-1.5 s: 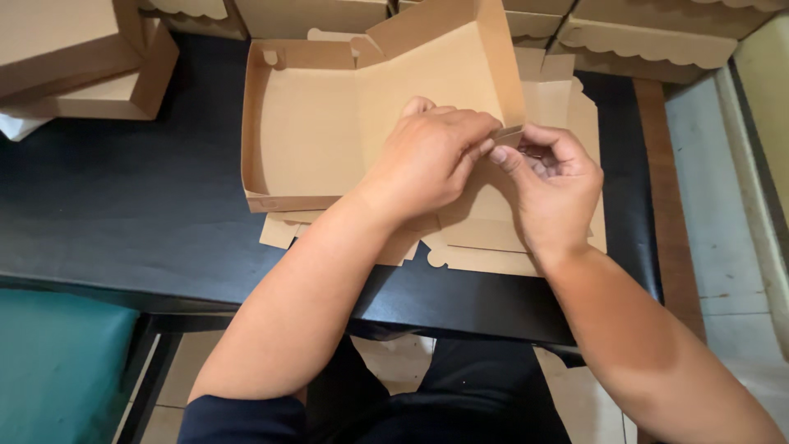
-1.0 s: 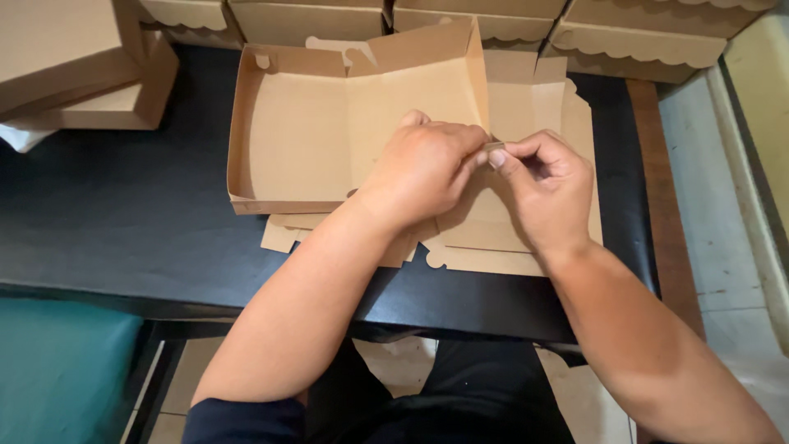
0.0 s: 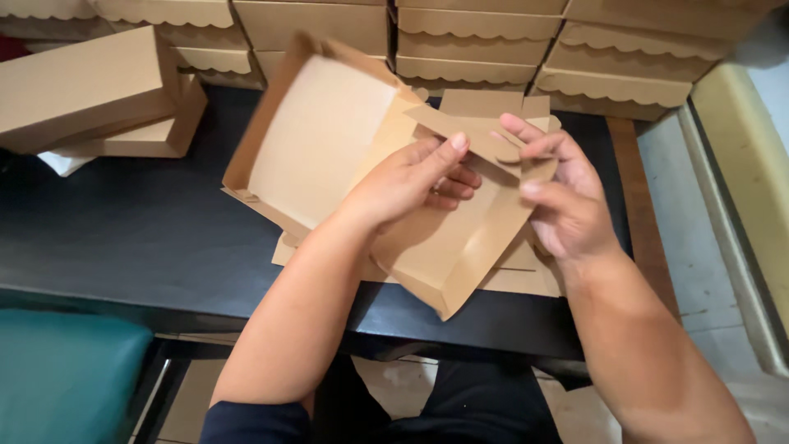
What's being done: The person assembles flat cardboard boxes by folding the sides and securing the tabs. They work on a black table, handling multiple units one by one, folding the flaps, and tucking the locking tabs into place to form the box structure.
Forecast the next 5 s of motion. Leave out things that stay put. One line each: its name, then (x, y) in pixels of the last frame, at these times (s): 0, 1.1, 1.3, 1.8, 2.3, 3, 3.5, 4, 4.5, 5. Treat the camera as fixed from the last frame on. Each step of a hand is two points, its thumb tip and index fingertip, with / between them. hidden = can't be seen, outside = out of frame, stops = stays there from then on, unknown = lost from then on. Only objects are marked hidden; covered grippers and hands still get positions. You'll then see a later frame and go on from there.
brown cardboard clamshell box: (385, 166) (381, 161) (376, 178) (361, 245) (345, 248) (338, 245) (349, 262) (349, 254) (338, 251) (341, 252)
left hand: (459, 142)/(472, 168) (456, 192)/(468, 188) (441, 213)/(447, 187) (410, 302)/(429, 274) (423, 337)/(429, 312) (433, 370)/(431, 333) (404, 352)/(409, 316) (426, 383)/(417, 346) (420, 397)/(404, 367) (417, 404)/(415, 352)
right hand: (535, 187)/(529, 153) (516, 223)/(507, 211) (486, 243)/(485, 236) (464, 331)/(471, 336) (466, 337)/(478, 343) (463, 340)/(473, 342) (476, 358)/(477, 363) (451, 360)/(462, 361) (455, 350)/(465, 351) (454, 366)/(452, 357)

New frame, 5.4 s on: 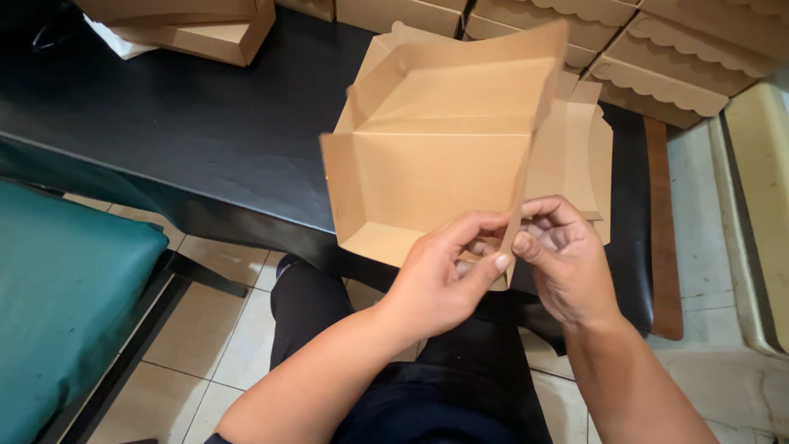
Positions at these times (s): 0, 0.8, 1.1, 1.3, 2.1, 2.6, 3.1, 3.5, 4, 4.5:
brown cardboard clamshell box: (444, 138) (456, 135) (460, 138) (458, 136) (451, 145) (467, 133) (483, 120) (488, 117) (508, 74) (506, 83)
left hand: (509, 265)/(513, 224) (495, 231)/(525, 210) (517, 228)/(549, 193) (516, 230)/(546, 195) (497, 272)/(527, 258) (497, 275)/(523, 266) (494, 272)/(517, 266) (507, 261)/(517, 220) (455, 187)/(481, 153) (410, 194)/(430, 170)
right hand: (518, 235)/(525, 212) (517, 232)/(534, 200) (533, 225)/(550, 213) (545, 224)/(550, 214) (536, 138)/(523, 125) (556, 121)/(541, 104) (572, 136)/(565, 85) (574, 130)/(575, 91) (637, 109)/(596, 84) (630, 109)/(593, 84)

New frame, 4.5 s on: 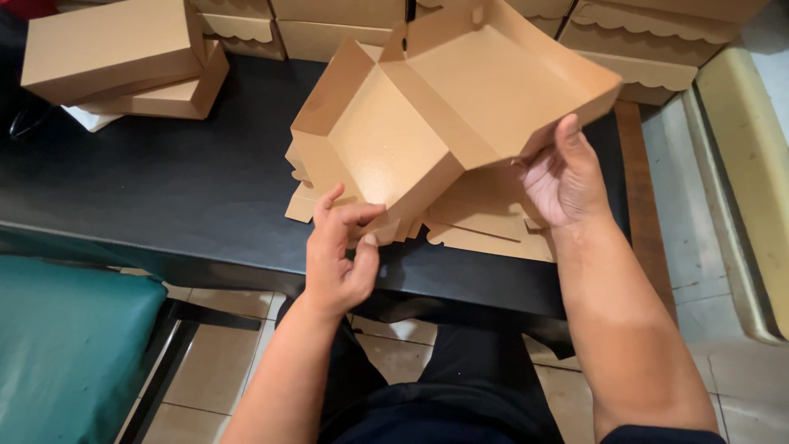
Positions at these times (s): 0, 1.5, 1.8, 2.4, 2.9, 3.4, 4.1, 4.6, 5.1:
brown cardboard clamshell box: (438, 113) (419, 127) (409, 132) (412, 127) (377, 119) (364, 141) (363, 167) (354, 180) (353, 200)
left hand: (364, 237)/(375, 212) (388, 245)/(400, 201) (413, 206)/(405, 198) (421, 212)/(417, 208) (445, 193)/(443, 183) (452, 190)/(449, 178) (450, 203)/(448, 175) (451, 213)/(451, 182) (443, 224)/(443, 193)
right hand: (569, 118)/(537, 93) (483, 168)/(484, 137) (472, 178)/(468, 166) (474, 182)/(462, 182) (454, 194)/(452, 186) (472, 175)/(472, 171) (477, 165)/(469, 153) (486, 170)/(475, 171) (476, 166)/(471, 170)

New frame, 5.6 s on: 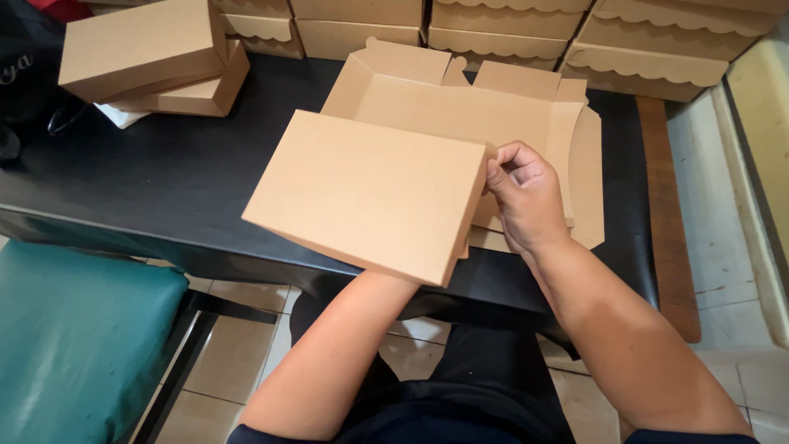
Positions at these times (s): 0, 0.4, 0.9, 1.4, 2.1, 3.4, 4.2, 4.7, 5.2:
brown cardboard clamshell box: (370, 195) (372, 198) (374, 200) (372, 204) (378, 183) (456, 175) (480, 173) (464, 131) (523, 80)
left hand: (463, 219)/(462, 188) (459, 220)/(457, 189) (461, 221)/(459, 189) (461, 221)/(459, 189) (473, 209)/(470, 178) (391, 134)/(397, 123) (407, 141)/(378, 113) (383, 118)/(361, 100) (440, 86)/(446, 86)
right hand: (488, 160)/(490, 165) (485, 166)/(491, 167) (488, 168)/(494, 167) (499, 159)/(497, 161) (479, 170)/(486, 157) (566, 165)/(552, 120) (585, 104)/(550, 96) (627, 90)/(613, 76) (453, 161)/(448, 120)

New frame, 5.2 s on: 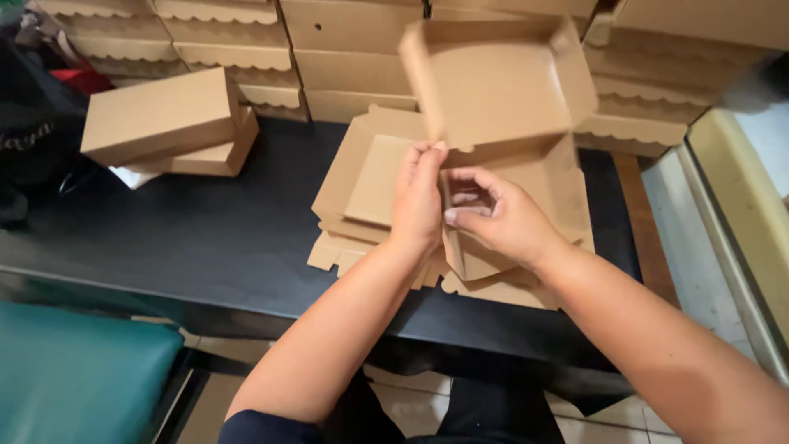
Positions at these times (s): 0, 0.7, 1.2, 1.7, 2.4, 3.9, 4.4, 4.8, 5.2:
brown cardboard clamshell box: (508, 146) (531, 140) (532, 141) (525, 148) (521, 149) (519, 157) (514, 148) (547, 183) (535, 215)
left hand: (436, 150)/(441, 150) (477, 180)/(480, 149) (467, 167)/(466, 154) (475, 184)/(482, 176) (470, 188)/(473, 181) (477, 203)/(474, 193) (483, 180)/(478, 156) (486, 226)/(474, 215) (477, 219)/(486, 198)
right hand: (451, 215)/(445, 178) (500, 190)/(494, 167) (490, 191)/(491, 163) (499, 183)/(497, 175) (489, 201)/(484, 182) (491, 208)/(488, 190) (498, 184)/(519, 150) (506, 204)/(527, 167) (503, 220)/(517, 184)

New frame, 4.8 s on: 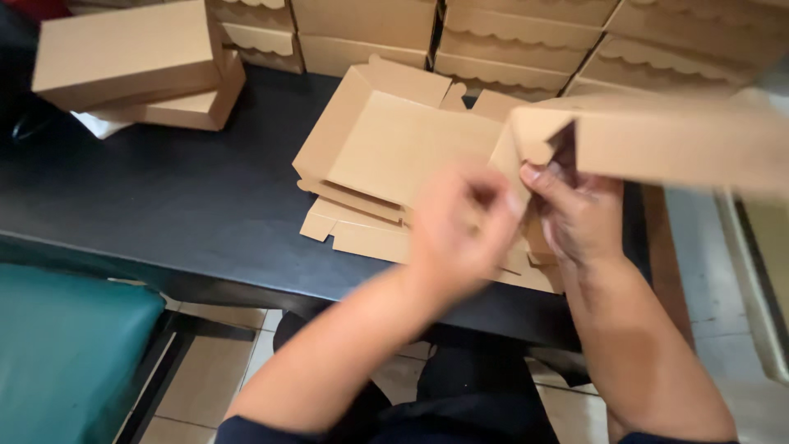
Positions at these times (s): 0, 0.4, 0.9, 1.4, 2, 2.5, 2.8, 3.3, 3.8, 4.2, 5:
brown cardboard clamshell box: (586, 154) (569, 192) (570, 175) (620, 228) (609, 209) (609, 210) (603, 201) (589, 192) (581, 169) (628, 188) (557, 182)
left hand: (512, 201)/(500, 187) (503, 191)/(510, 165) (519, 98)/(552, 109) (600, 179)/(622, 156) (592, 169)/(605, 157) (591, 176)/(586, 149) (580, 170)/(586, 154) (580, 154)/(581, 128) (604, 183)/(598, 159) (664, 237)/(646, 169) (465, 183)/(470, 136)
right hand: (533, 175)/(564, 133) (530, 194)/(551, 152) (707, 389)/(687, 360) (664, 258)/(697, 223) (657, 177)/(682, 167) (666, 174)/(682, 159) (648, 185)/(666, 163) (675, 190)/(692, 150) (618, 209)/(692, 145) outside (616, 214)/(599, 202)

